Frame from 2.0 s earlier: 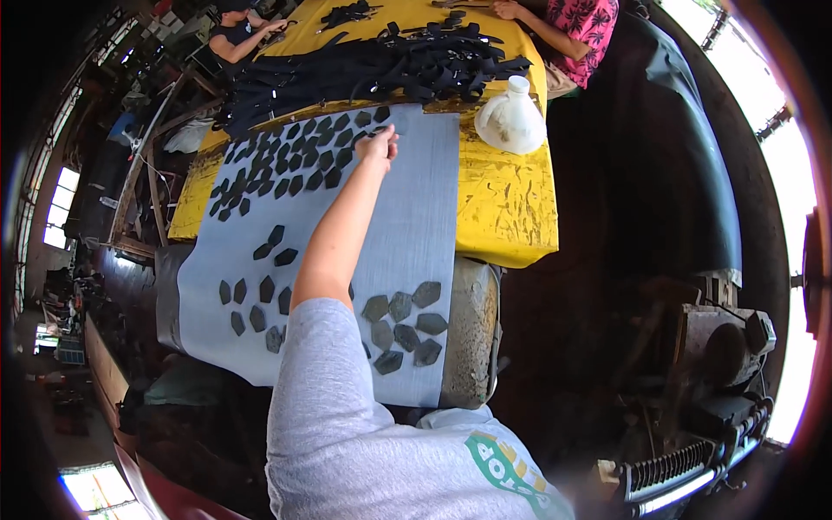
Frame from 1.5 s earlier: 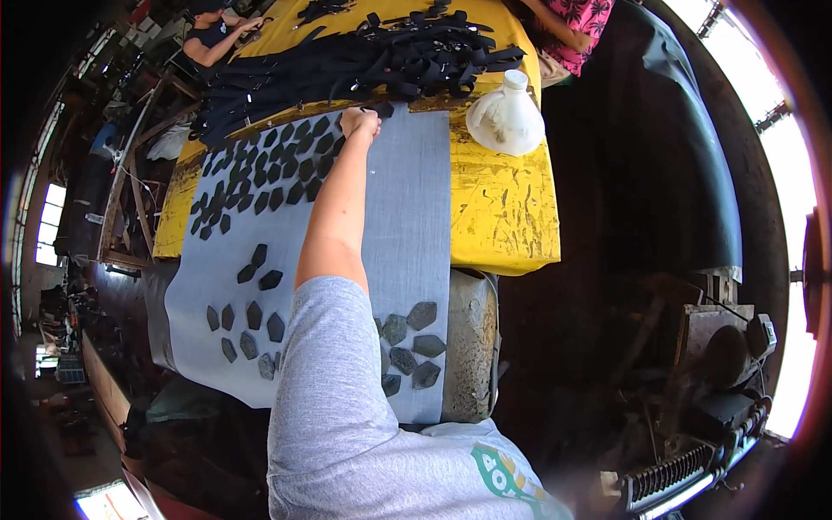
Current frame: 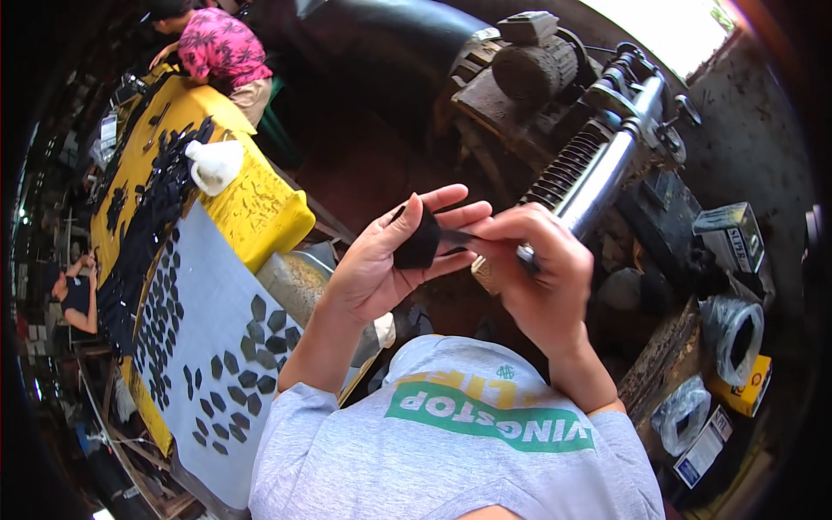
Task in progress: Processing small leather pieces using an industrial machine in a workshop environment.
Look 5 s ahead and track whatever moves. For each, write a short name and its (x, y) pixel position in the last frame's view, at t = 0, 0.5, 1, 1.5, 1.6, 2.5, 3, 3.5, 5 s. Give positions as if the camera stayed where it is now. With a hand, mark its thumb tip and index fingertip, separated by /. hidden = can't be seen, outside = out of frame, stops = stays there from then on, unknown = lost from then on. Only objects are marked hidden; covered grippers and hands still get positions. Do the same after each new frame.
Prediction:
stack of black leather pieces: (416, 239) (459, 178) (488, 175) (486, 166) (475, 158) (525, 232) (555, 248) (447, 159) (487, 173)
black pentagonal leather piece: (454, 239) (609, 244) (595, 231) (547, 170) (541, 153) (636, 165) (672, 194) (632, 242) (552, 172)
left hand: (409, 190)/(458, 191) (502, 180)/(502, 171) (527, 193)/(536, 176) (521, 192)/(532, 173) (507, 172)/(515, 162) (540, 177)/(562, 200) (580, 194)/(594, 214) (484, 149)/(488, 149) (521, 189)/(534, 176)
right hand: (492, 241)/(492, 229) (627, 260)/(628, 251) (605, 240)/(606, 234) (626, 267)/(631, 260) (629, 266)/(634, 259) (566, 234)/(575, 211) (594, 240)/(607, 229) (643, 261)/(649, 260) (599, 283)/(605, 280)

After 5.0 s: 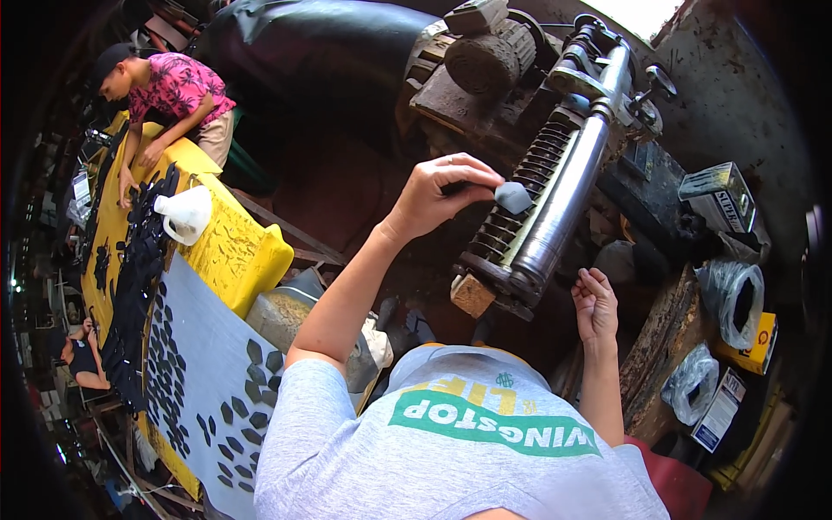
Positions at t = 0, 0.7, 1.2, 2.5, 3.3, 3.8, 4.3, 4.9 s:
stack of black leather pieces: (451, 188) (458, 189) (408, 168) hidden (225, 273) (379, 232) (464, 181) (448, 176)
black pentagonal leather piece: (514, 196) (518, 198) (448, 177) (173, 299) (148, 315) hidden hidden hidden
black pentagonal leather piece: hidden hidden hidden hidden hidden (430, 247) (627, 208) (571, 230)
left hand: (489, 198)/(501, 183) (493, 200)/(508, 192) (447, 174)/(449, 172) (175, 305)/(177, 306) (213, 265)/(228, 239) (420, 234)/(452, 153) (488, 131)/(512, 120) (491, 185)/(494, 169)
right hand: (588, 274)/(593, 269) (584, 294)/(590, 290) (561, 290)/(564, 284) (546, 316)/(540, 313) (592, 239)/(596, 220) (497, 234)/(482, 190) (653, 224)/(652, 206) (591, 228)/(588, 220)

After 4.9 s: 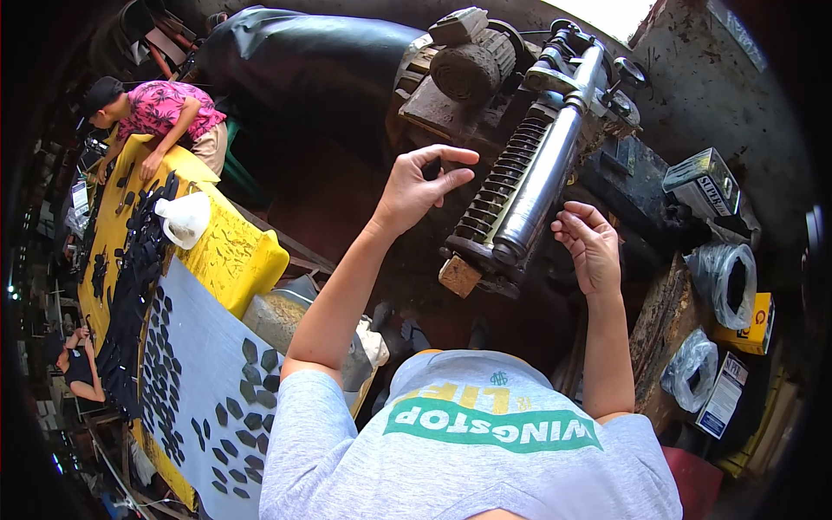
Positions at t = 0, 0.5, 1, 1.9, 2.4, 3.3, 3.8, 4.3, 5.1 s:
stack of black leather pieces: (432, 168) (451, 174) (419, 192) (430, 175) (436, 167) (427, 160) hidden hidden hidden
black pentagonal leather piece: (553, 216) (502, 182) (452, 130) (611, 185) (554, 214) (484, 159) (291, 180) (185, 292) (176, 286)
left hand: (471, 174)/(474, 160) (487, 193)/(497, 174) (427, 140)/(443, 150) (441, 144)/(462, 142) (473, 168)/(477, 150) (468, 176)/(474, 164) (277, 194)/(291, 189) (179, 293)/(181, 295) (175, 297)/(176, 297)
right hand: (571, 213)/(568, 205) (600, 244)/(600, 238) (591, 220)/(595, 215) (635, 206)/(639, 204) (571, 211)/(574, 206) (592, 261)/(597, 257) (566, 273)/(566, 264) (578, 295)/(576, 294) (577, 306)/(573, 299)

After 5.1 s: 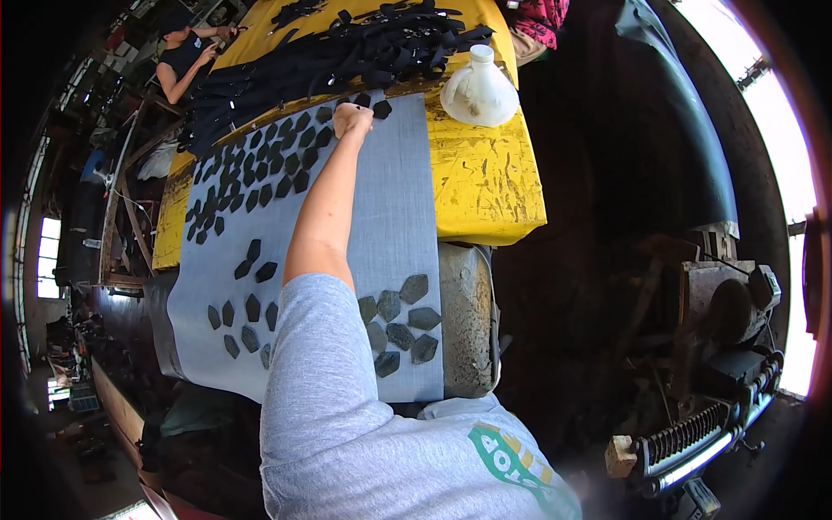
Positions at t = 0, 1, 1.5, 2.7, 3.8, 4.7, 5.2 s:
black pentagonal leather piece: hidden (709, 474) (682, 483) (694, 424) (669, 480) (682, 425) (653, 273)
left hand: (369, 116)/(370, 117) (741, 481)/(754, 424) (727, 422)/(730, 406) (683, 420)/(704, 414) (705, 431)/(726, 431) (672, 415)/(685, 417) (638, 272)/(640, 278)
right hand: (579, 478)/(582, 471) (701, 480)/(723, 472) (678, 500)/(686, 492) (671, 496)/(675, 498) (664, 500)/(666, 500) (653, 486)/(655, 486) (616, 475)/(620, 472)

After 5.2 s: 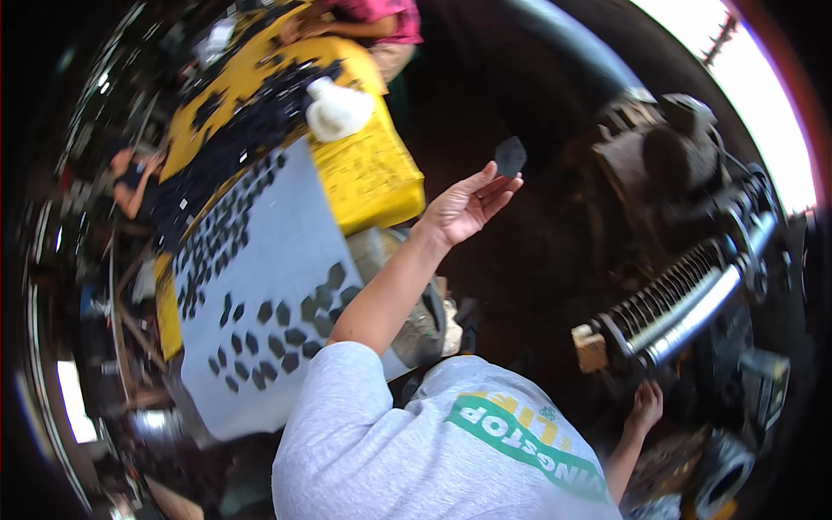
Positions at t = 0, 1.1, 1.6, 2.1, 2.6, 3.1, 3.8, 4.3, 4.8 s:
black pentagonal leather piece: (510, 157) (283, 164) (298, 154) hidden hidden hidden hidden hidden hidden
handful of black leather pieces: hidden hidden hidden hidden hidden hidden (725, 471) (721, 475) (725, 493)
left hand: (490, 165)/(502, 170) (285, 171)/(287, 172) (294, 160)/(296, 159) (312, 149)/(319, 154) (515, 205)/(495, 219) (531, 242)/(534, 252) (518, 258)/(522, 259) (515, 272)/(518, 274) (542, 289)/(541, 292)
right hand: (648, 385)/(652, 380) (622, 401)/(624, 396) (621, 405)/(622, 401) (616, 403)/(616, 402) (660, 433)/(661, 429) (711, 493)/(719, 491) (707, 478)/(716, 477) (716, 480)/(721, 482) (731, 493)/(721, 502)

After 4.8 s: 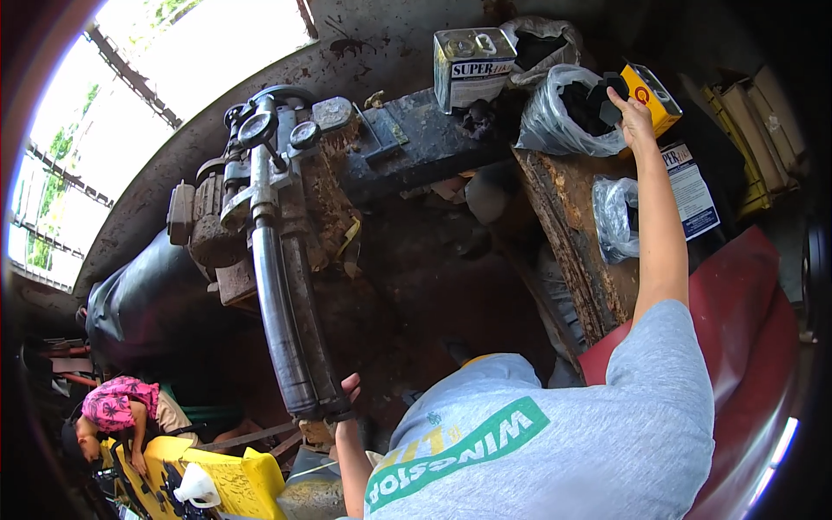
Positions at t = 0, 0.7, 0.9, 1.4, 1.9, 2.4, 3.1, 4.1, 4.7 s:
handful of black leather pieces: (607, 100) (391, 365) (381, 394) (357, 406) (357, 398) (356, 402) (254, 398) (232, 376) (220, 414)
black pentagonal leather piece: hidden hidden hidden hidden (402, 356) (406, 306) (337, 321) hidden (227, 372)
left hand: (334, 380)/(343, 374) (348, 358)/(371, 325) (349, 380)/(361, 359) (326, 400)/(340, 378) (325, 389)/(341, 378) (331, 389)/(338, 376) (264, 382)/(259, 366) (242, 364)/(238, 342) (226, 394)/(228, 386)
right hand: (608, 91)/(619, 104) (385, 370)/(387, 359) (372, 381)/(365, 360) (381, 415)/(367, 407) (397, 362)/(392, 355) (418, 299)/(413, 287) (343, 313)/(334, 301) (379, 303)/(371, 295) (260, 370)/(243, 369)

